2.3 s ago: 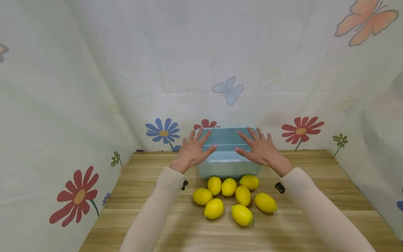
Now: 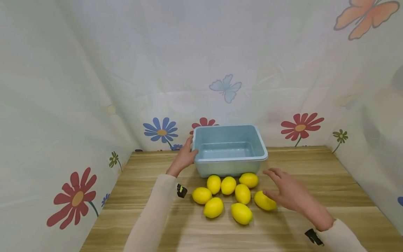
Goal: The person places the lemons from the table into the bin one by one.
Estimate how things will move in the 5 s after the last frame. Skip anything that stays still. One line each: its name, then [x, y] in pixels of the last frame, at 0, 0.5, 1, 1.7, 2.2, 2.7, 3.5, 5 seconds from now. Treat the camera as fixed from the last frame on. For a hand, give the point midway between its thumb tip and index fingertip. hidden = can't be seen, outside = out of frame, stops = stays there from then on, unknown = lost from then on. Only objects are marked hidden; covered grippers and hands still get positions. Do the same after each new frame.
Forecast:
yellow lemon: [265, 201] [264, 200] [262, 200] [260, 199] [262, 191] [256, 181] [247, 152] [237, 127]
right hand: [258, 181] [254, 193] [252, 197] [250, 197] [251, 189] [246, 179] [237, 153] [231, 130]

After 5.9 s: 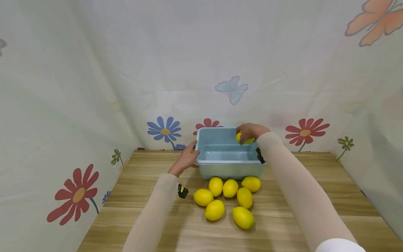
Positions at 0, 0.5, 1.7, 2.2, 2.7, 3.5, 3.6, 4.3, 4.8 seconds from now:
yellow lemon: [244, 138] hidden [233, 159] stops
right hand: [233, 138] [237, 137] [235, 141] [240, 153] [240, 174] [236, 205] [235, 208] [234, 218] [231, 222]

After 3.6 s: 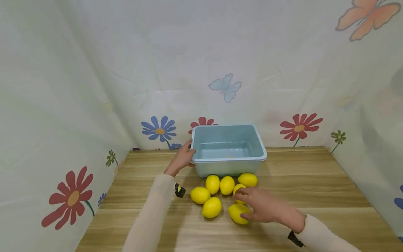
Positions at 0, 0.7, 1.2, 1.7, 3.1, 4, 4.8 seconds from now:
yellow lemon: [239, 214] [237, 216] [237, 220] [238, 222] [239, 207] [241, 187] [241, 171]
right hand: [231, 206] [230, 216] [228, 220] [228, 223] [229, 208] [230, 188] [229, 172]

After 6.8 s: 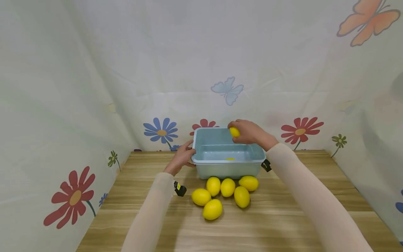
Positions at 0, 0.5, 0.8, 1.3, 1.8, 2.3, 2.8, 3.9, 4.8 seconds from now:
yellow lemon: [235, 132] [234, 131] [237, 133] [238, 136] [244, 159] [244, 159] hidden hidden hidden
right hand: [226, 134] [227, 134] [228, 136] [228, 137] [229, 134] [224, 131] [226, 137] [233, 175] [234, 197]

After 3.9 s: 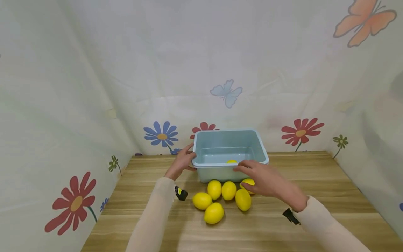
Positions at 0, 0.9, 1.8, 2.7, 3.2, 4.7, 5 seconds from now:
yellow lemon: [243, 200] [243, 202] [245, 209] [247, 207] [248, 196] [243, 147] [241, 141]
right hand: [233, 177] [234, 200] [234, 210] [239, 209] [239, 198] [234, 149] [231, 145]

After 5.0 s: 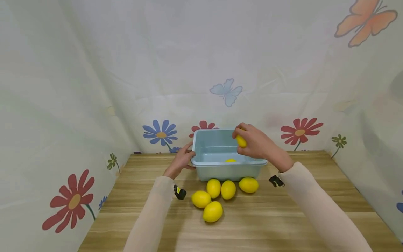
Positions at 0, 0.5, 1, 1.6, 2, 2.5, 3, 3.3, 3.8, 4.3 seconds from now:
yellow lemon: [241, 141] [236, 134] [233, 130] [236, 133] [239, 134] [240, 147] [235, 154] stops
right hand: [231, 144] [227, 137] [225, 135] [228, 137] [231, 138] [230, 137] [232, 137] [233, 136] [232, 141] [233, 150]

